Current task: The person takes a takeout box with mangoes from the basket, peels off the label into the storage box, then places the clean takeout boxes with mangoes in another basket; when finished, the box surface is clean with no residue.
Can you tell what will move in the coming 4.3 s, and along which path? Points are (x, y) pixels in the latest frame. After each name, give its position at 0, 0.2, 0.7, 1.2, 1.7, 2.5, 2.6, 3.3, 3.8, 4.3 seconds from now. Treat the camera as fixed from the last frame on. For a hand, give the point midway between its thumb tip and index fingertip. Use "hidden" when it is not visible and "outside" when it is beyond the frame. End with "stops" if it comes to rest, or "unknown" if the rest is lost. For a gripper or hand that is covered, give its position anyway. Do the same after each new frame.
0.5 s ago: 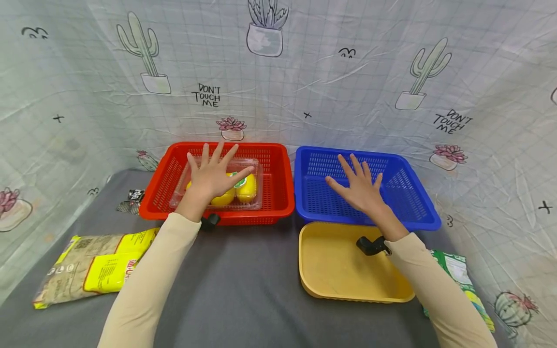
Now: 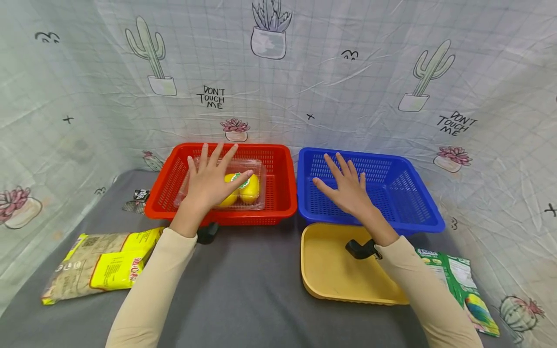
left hand: (241, 159) (237, 160) (220, 169) (186, 175) (165, 186) (157, 203) stops
right hand: (319, 167) (315, 166) (289, 175) (270, 179) (260, 176) (251, 177) (251, 177) (254, 184) stops

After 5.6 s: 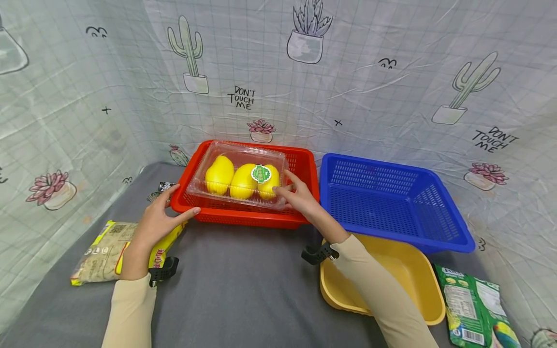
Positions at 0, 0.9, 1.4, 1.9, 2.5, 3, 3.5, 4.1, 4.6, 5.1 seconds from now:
clear plastic box of mangoes: (239, 177) (237, 170) (238, 171) (240, 178) (245, 185) (243, 196) (237, 208) (234, 223) (229, 238) (231, 251)
round green and white label: (261, 174) (263, 169) (266, 171) (268, 177) (274, 183) (272, 193) (268, 204) (266, 219) (262, 234) (264, 248)
left hand: (184, 196) (182, 196) (183, 197) (183, 198) (189, 201) (191, 213) (184, 219) (180, 235) (172, 250) (175, 262)
right hand: (277, 179) (281, 174) (285, 176) (288, 182) (295, 189) (295, 199) (291, 209) (289, 223) (285, 238) (288, 252)

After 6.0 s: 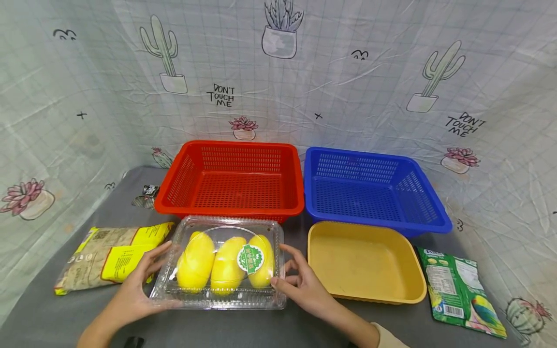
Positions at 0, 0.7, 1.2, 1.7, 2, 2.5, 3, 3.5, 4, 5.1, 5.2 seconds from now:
clear plastic box of mangoes: (223, 263) (229, 258) stops
left hand: (172, 273) (185, 267) (187, 266) (189, 269) (191, 268) (192, 253) (207, 243) (215, 247) stops
right hand: (273, 263) (274, 257) (275, 257) (276, 258) (277, 262) (279, 260) (265, 253) stops

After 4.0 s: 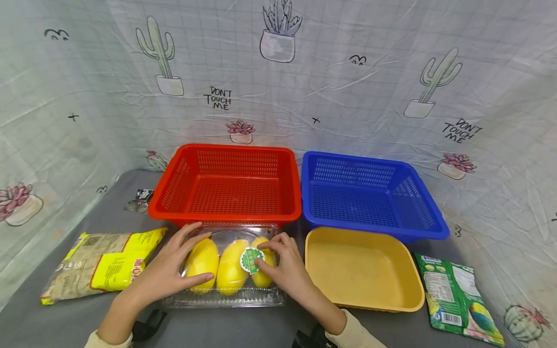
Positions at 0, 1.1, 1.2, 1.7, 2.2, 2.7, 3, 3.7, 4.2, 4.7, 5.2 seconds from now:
round green and white label: (252, 260) (251, 262) (251, 263) (253, 262) (260, 261) (273, 262) (283, 256) (314, 262) (334, 268) (347, 274) (350, 270)
right hand: (255, 258) (258, 259) (258, 259) (260, 258) (267, 256) (278, 256) (290, 252) (320, 255) (337, 262) (350, 267) (353, 266)

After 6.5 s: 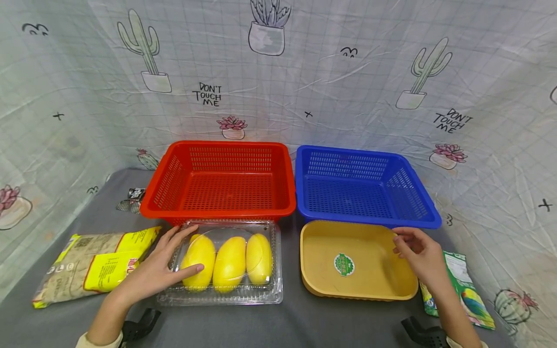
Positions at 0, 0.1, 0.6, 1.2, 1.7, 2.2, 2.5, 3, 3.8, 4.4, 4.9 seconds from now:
clear plastic box of mangoes: (224, 262) (224, 262) (224, 262) (227, 267) (234, 267) (231, 274) (230, 277) (238, 266) (260, 245) (275, 233) (288, 223)
left hand: (197, 245) (197, 246) (196, 244) (191, 249) (192, 254) (187, 258) (184, 261) (188, 250) (208, 230) (225, 219) (240, 211)
right hand: (393, 235) (397, 234) (414, 225) (410, 222) stops

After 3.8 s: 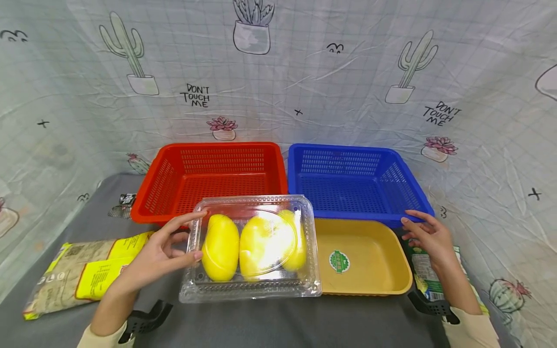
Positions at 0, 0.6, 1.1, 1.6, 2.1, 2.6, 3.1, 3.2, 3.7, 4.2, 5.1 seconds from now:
clear plastic box of mangoes: (252, 246) (267, 234) (280, 223) (295, 210) (308, 196) (328, 188) (340, 174) (342, 170) (342, 168) (344, 169) (345, 180)
left hand: (199, 234) (216, 222) (231, 213) (245, 201) (258, 186) (279, 176) (288, 163) (290, 161) (298, 158) (307, 159) (318, 166)

